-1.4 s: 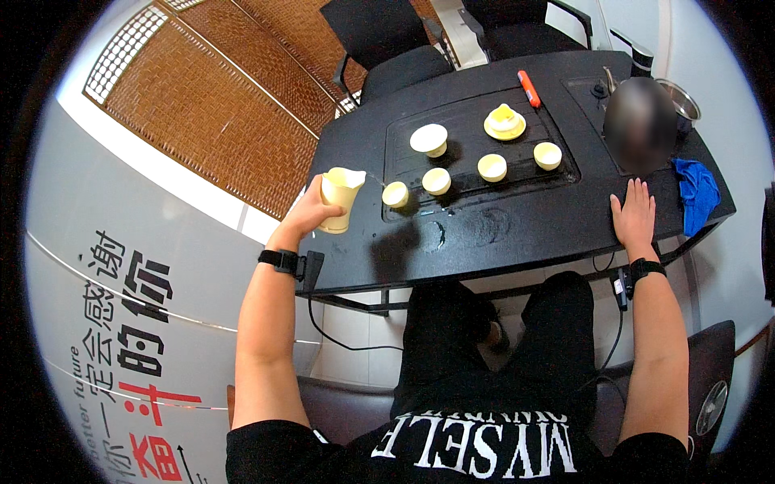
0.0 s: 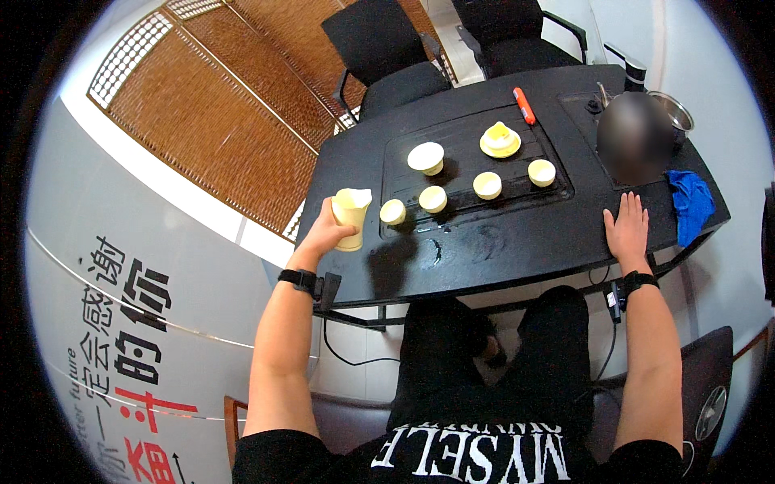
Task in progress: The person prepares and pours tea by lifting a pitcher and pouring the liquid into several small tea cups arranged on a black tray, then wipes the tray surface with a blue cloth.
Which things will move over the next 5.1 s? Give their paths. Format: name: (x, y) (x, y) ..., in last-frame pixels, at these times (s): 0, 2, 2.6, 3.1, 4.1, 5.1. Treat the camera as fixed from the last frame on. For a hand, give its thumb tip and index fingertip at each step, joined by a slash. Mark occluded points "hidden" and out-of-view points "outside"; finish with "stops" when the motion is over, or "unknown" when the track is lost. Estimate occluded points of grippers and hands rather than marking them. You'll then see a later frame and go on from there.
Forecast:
pale yellow pitcher: (350, 218) (383, 205) (383, 207) (384, 208) (433, 188) (437, 183)
left hand: (355, 228)/(342, 201) (387, 217)/(381, 186) unknown

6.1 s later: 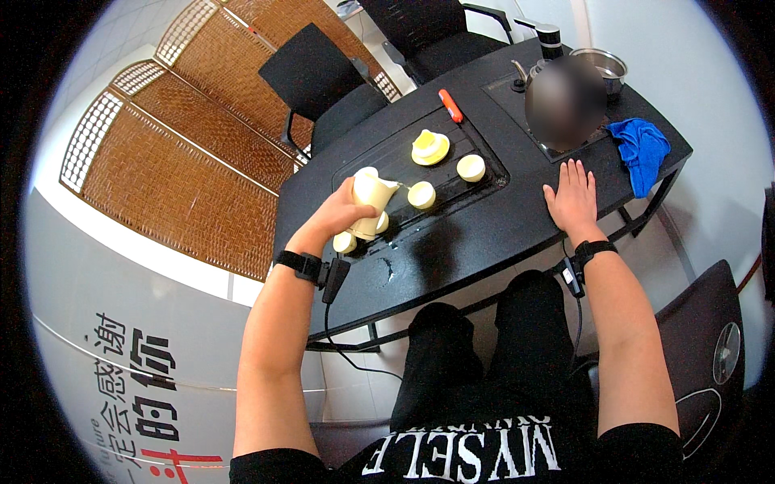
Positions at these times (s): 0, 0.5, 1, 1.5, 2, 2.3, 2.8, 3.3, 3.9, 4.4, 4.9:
pale yellow pitcher: (372, 204) (375, 202) (399, 182) (426, 163) (429, 159) (427, 158) (423, 155) (422, 155) (432, 151) (442, 152) (452, 153)
left hand: (377, 211)/(366, 183) (380, 211)/(368, 181) (406, 190)/(382, 159) (431, 175)/(414, 143) (433, 169)/(416, 142) (431, 167)/(416, 141) (427, 166)/(412, 140) (426, 165)/(414, 139) (433, 162)/(414, 134) (446, 163)/(426, 138) (454, 167)/(437, 143)

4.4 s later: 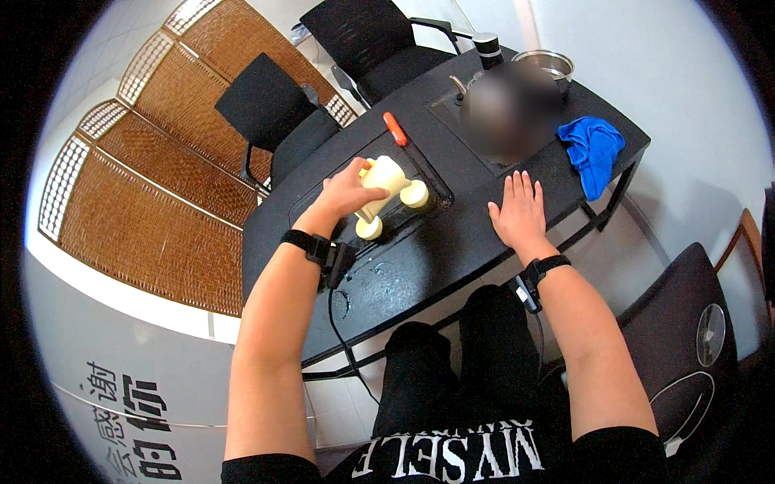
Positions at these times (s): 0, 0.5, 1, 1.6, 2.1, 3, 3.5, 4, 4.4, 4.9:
pale yellow pitcher: (381, 184) (392, 184) (381, 207) (358, 279) (367, 271) stops
small yellow tea cup: (414, 194) (414, 194) (414, 194) (414, 194) (414, 194) (414, 194) (414, 194) (413, 196) (357, 214) (313, 263)
left hand: (387, 194)/(368, 169) (395, 197)/(379, 172) (385, 218)/(370, 182) (380, 292)/(349, 264) (389, 284)/(361, 256) (288, 305)/(297, 313) (291, 304)/(298, 310) (297, 308)/(289, 306) (296, 303)/(296, 305) (291, 299)/(296, 304)
right hand: (495, 203)/(512, 176) (494, 203)/(511, 176) (495, 203)/(512, 176) (504, 198)/(520, 172) (511, 194)/(525, 168) (515, 189)/(513, 179) (455, 178)/(469, 178) (435, 195)/(449, 167) (396, 206)/(403, 171) (369, 249)/(362, 205)

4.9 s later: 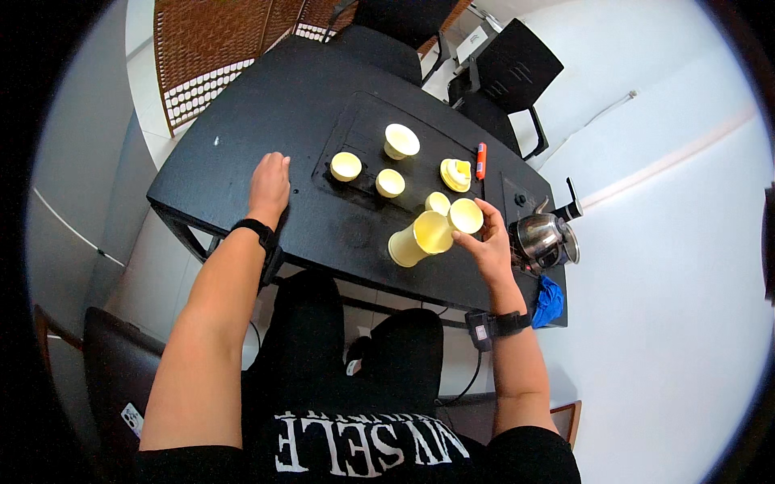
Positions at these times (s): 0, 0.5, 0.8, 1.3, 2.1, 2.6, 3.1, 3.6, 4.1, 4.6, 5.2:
small yellow tea cup: (465, 217) (458, 212) (459, 209) (465, 204) (476, 199) (473, 207) (487, 203) (475, 224) stops
left hand: (285, 158)/(279, 166) (294, 157)/(281, 170) (295, 158)/(279, 172) (296, 158)/(280, 172) (298, 159)/(282, 173) (298, 161)/(281, 174) (295, 160)/(277, 175) (292, 161)/(274, 175) (294, 160)/(276, 175) (319, 159)/(304, 140) (331, 173)/(318, 131)
right hand: (453, 233)/(474, 201) (449, 233)/(470, 195) (453, 232)/(473, 191) (463, 229)/(482, 185) (476, 220)/(492, 176) (480, 223)/(478, 191) (470, 219)/(493, 195) (463, 228)/(483, 220) (486, 257)/(506, 250) (482, 263)/(499, 259) (481, 262)/(498, 258)

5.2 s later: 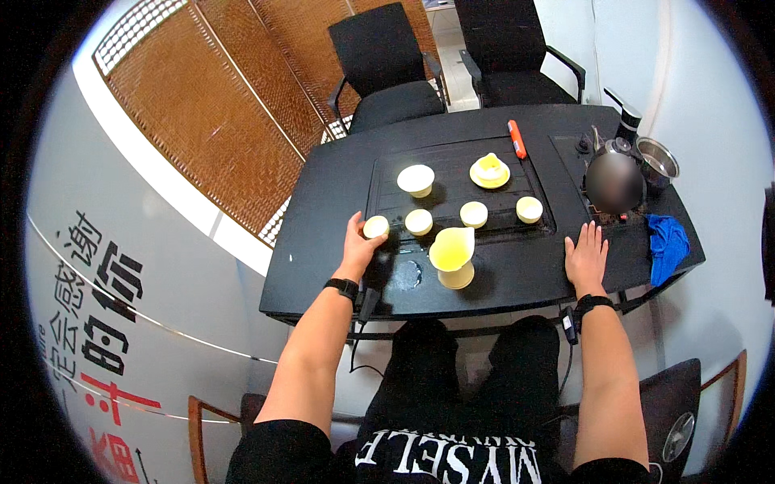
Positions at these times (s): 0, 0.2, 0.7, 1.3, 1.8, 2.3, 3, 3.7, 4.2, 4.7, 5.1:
small yellow tea cup: (375, 227) (376, 217) (403, 192) (441, 208) (447, 215) (447, 212) (440, 205) (441, 196) (443, 190) (452, 195) (421, 209)
left hand: (386, 236)/(361, 211) (383, 227)/(358, 198) (403, 205)/(375, 156) (437, 224)/(415, 167) (438, 234)/(426, 171) (438, 231)/(429, 169) (430, 224)/(425, 161) (429, 216)/(433, 151) (427, 212)/(439, 147) (429, 210)/(458, 158) (420, 226)/(406, 177)

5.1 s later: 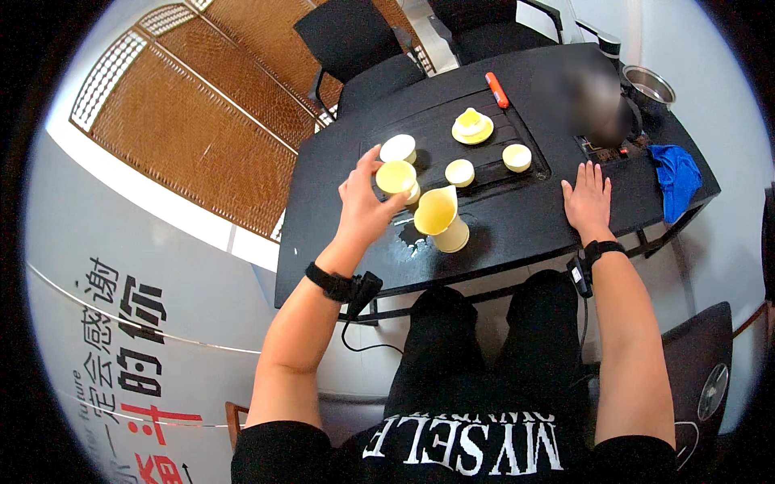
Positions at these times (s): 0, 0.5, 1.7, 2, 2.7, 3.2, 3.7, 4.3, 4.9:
small yellow tea cup: (395, 178) (374, 206) (361, 204) hidden hidden hidden hidden hidden hidden
small yellow tea cup: (412, 194) (412, 194) (398, 187) (391, 174) (414, 182) (416, 183) (411, 177) (408, 170) (413, 167)
left hand: (400, 195)/(376, 150) (382, 214)/(358, 194) (410, 199)/(386, 164) (403, 192)/(379, 144) (421, 202)/(406, 148) (417, 203)/(407, 148) (409, 196)/(405, 139) (401, 187)/(405, 133) (395, 183)/(415, 134)

